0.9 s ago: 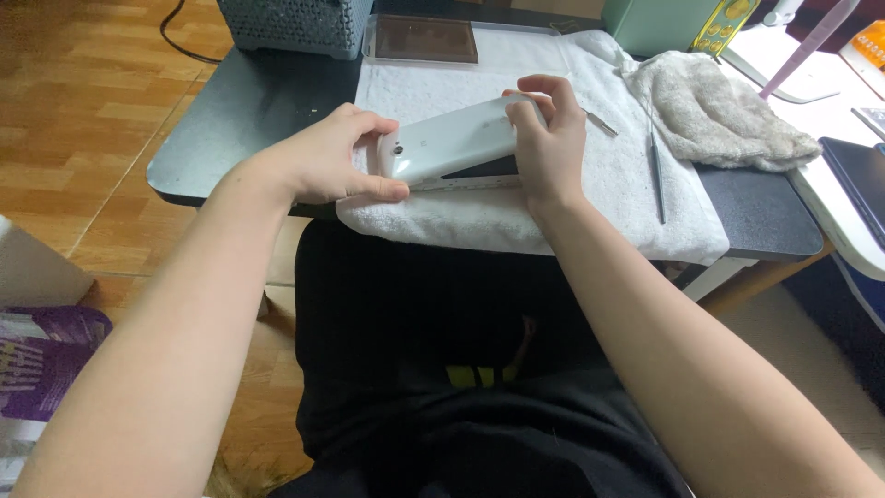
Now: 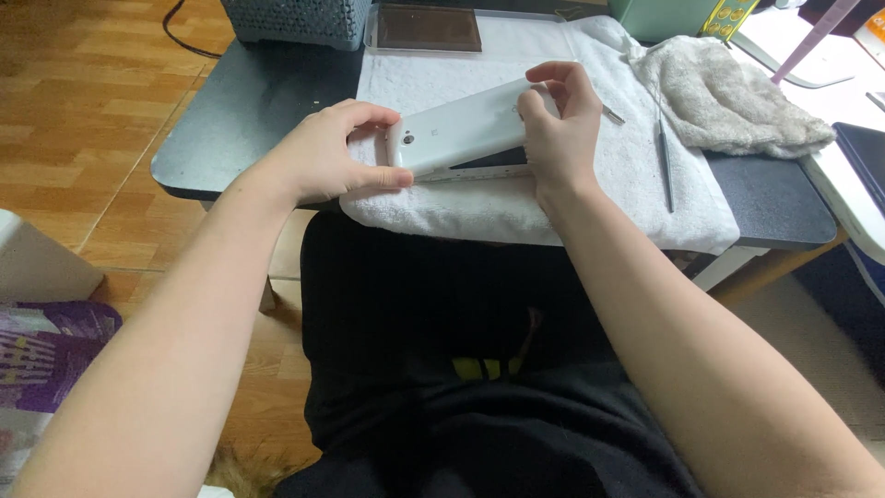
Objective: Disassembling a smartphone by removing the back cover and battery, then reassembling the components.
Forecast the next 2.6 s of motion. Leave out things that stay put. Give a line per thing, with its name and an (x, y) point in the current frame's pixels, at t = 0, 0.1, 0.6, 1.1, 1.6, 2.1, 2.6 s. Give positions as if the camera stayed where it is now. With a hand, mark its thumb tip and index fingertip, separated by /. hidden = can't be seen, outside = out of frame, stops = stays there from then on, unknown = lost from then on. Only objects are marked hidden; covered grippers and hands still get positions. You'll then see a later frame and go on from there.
white smartphone back cover: (470, 129) (468, 130) (470, 131) (473, 133) (484, 136) (483, 142) (486, 148)
left hand: (408, 185)/(401, 125) (409, 188)/(398, 126) (407, 193)/(394, 146) (409, 198)/(397, 133) (437, 172)/(434, 136) (425, 144)/(432, 148) (427, 146)/(428, 154)
right hand: (531, 103)/(528, 83) (527, 105)/(526, 87) (526, 106)/(524, 92) (528, 109)/(523, 98) (524, 113)/(525, 95) (534, 111)/(534, 111) (523, 125)/(528, 116)

